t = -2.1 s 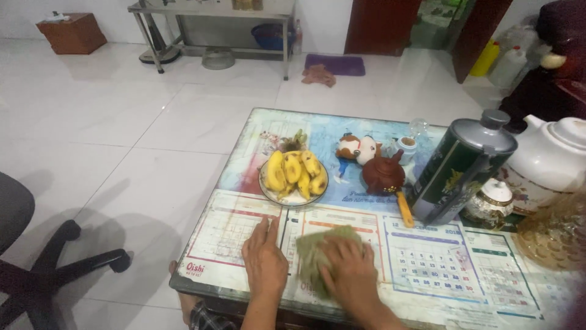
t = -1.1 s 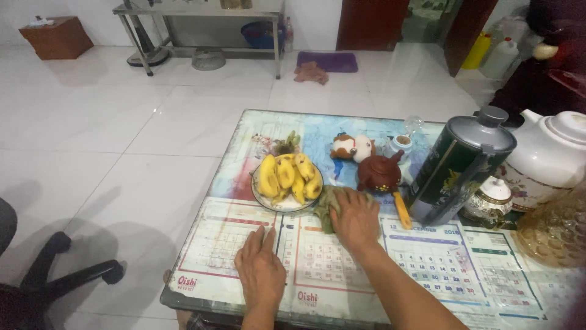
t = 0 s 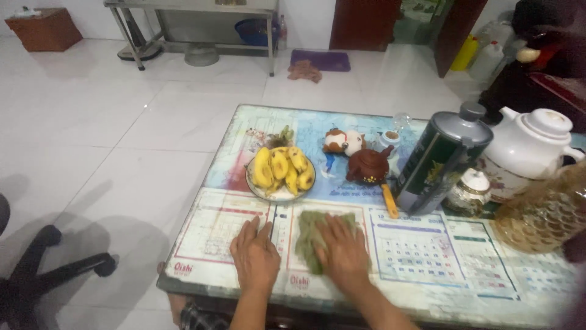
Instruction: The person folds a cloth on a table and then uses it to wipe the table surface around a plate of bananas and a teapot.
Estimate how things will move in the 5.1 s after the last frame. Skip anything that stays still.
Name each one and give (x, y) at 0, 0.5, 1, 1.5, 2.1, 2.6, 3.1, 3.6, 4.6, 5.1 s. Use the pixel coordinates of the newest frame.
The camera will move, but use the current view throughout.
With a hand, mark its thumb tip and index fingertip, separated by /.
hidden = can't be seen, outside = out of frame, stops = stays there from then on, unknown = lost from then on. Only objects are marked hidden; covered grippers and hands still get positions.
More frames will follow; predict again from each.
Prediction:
green cloth: (325, 240) (324, 228) (320, 255) (325, 203) (333, 257) (328, 228) (264, 260) (237, 233) (218, 252) (223, 202)
left hand: (267, 241)/(267, 226) (275, 247)/(267, 225) (271, 247)/(265, 229) (270, 245)/(265, 228) (272, 252)/(266, 232) (271, 248)/(266, 231) (231, 259)/(226, 243) (261, 233)/(247, 209) (239, 257)/(236, 234) (242, 204)/(239, 188)
right hand: (317, 246)/(320, 220) (315, 232)/(316, 206) (311, 263)/(312, 232) (315, 205)/(320, 185) (327, 263)/(326, 235) (318, 232)/(325, 211) (259, 251)/(265, 227) (320, 241)/(324, 216) stops

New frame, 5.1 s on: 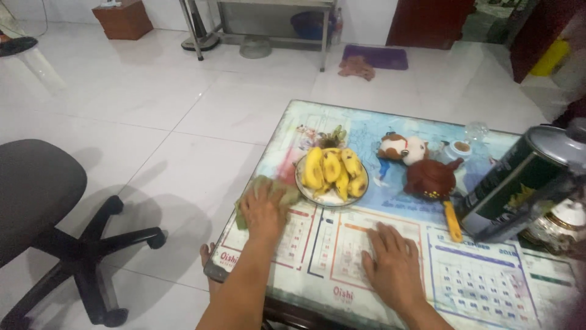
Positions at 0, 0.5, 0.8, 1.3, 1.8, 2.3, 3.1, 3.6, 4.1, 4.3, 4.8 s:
green cloth: (266, 201) (262, 253) (270, 205) (259, 252) (262, 203) (265, 263) (263, 211) (272, 231) (287, 229) (300, 260) (292, 216)
left hand: (284, 206)/(283, 189) (281, 267)/(284, 240) (288, 211)/(289, 193) (275, 268)/(277, 240) (287, 207)/(284, 190) (285, 276)/(285, 248) (283, 222)/(281, 202) (295, 240)/(293, 220) (308, 235)/(300, 216) (323, 272)/(317, 245) (315, 222)/(310, 200)

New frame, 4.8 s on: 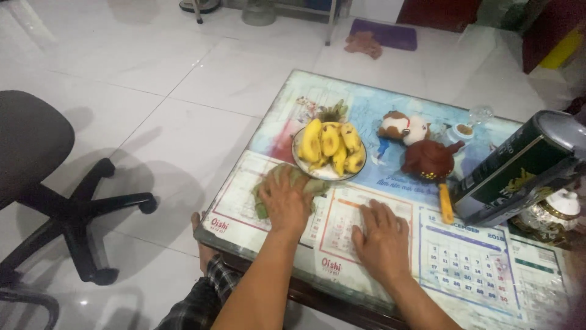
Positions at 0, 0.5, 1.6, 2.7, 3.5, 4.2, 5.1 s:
green cloth: (287, 190) (259, 225) (261, 231) (263, 215) (251, 223) (250, 168) (294, 193)
left hand: (309, 198)/(306, 176) (283, 242)/(282, 217) (286, 248)/(282, 219) (287, 230)/(286, 205) (273, 239)/(271, 209) (274, 175)/(267, 154) (315, 204)/(311, 181)

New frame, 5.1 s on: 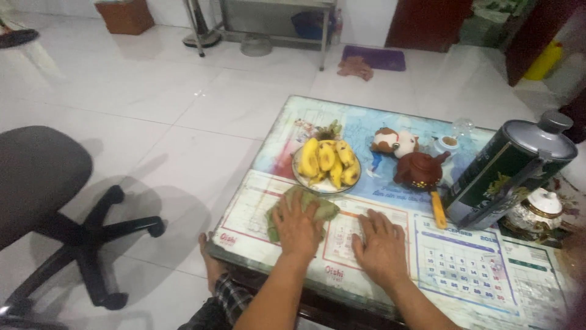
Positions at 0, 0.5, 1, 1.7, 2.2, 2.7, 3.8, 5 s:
green cloth: (299, 214) (265, 218) (273, 205) (317, 246) (359, 215) (371, 219) (396, 248) (366, 280)
left hand: (320, 223)/(315, 202) (283, 229)/(282, 206) (292, 208)/(286, 189) (278, 237)/(264, 219) (288, 245)/(263, 217) (306, 286)/(269, 223) (301, 307)/(270, 227) (301, 307)/(271, 226)
right hand: (355, 237)/(362, 215) (355, 241)/(363, 219) (354, 241)/(362, 217) (296, 267)/(300, 230) (351, 230)/(347, 201) (358, 232)/(362, 208) (381, 263)/(380, 237) (352, 300)/(349, 263)

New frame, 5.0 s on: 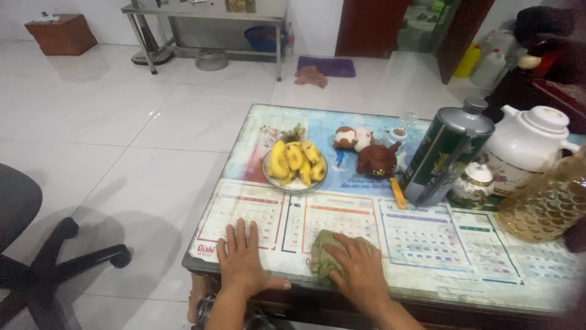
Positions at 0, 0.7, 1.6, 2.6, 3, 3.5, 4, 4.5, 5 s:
green cloth: (341, 256) (330, 243) (340, 219) (343, 205) (348, 245) (344, 203) (344, 183) (353, 255) (341, 182)
left hand: (287, 290)/(249, 222) (288, 289)/(249, 221) (293, 267)/(251, 217) (292, 268)/(250, 219) (293, 271)/(251, 221) (291, 269)/(249, 219) stops
right hand: (331, 276)/(325, 244) (327, 261)/(315, 235) (335, 230)/(332, 206) (334, 214)/(330, 191) (342, 267)/(332, 231) (334, 215)/(329, 190) (334, 191)/(337, 171) (353, 274)/(340, 241) (331, 188)/(331, 169)

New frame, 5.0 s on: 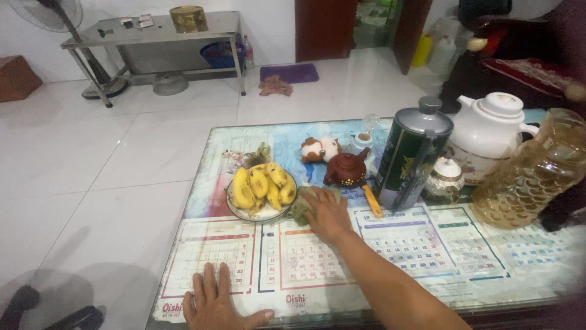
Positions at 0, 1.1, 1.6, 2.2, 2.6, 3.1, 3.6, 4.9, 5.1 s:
green cloth: (316, 205) (327, 202) (353, 283) (315, 237) (309, 259) (289, 261) (249, 253) (325, 215) (327, 227)
plate of bananas: (262, 192) (262, 192) (262, 192) (262, 192) (262, 192) (262, 192) (262, 192) (261, 210) (262, 226)
left hand: (269, 313)/(221, 267) (273, 310)/(222, 261) (275, 315)/(224, 266) (275, 312)/(223, 262) (272, 315)/(224, 260) (278, 315)/(228, 257) (276, 315)/(214, 261) (278, 256)/(263, 241) (281, 273)/(263, 253)
right hand: (307, 214)/(304, 193) (319, 211)/(319, 190) (351, 301)/(341, 264) (310, 248)/(306, 223) (305, 276)/(293, 247) (283, 280)/(278, 249) (243, 271)/(232, 244) (320, 229)/(319, 204) (322, 242)/(322, 214)

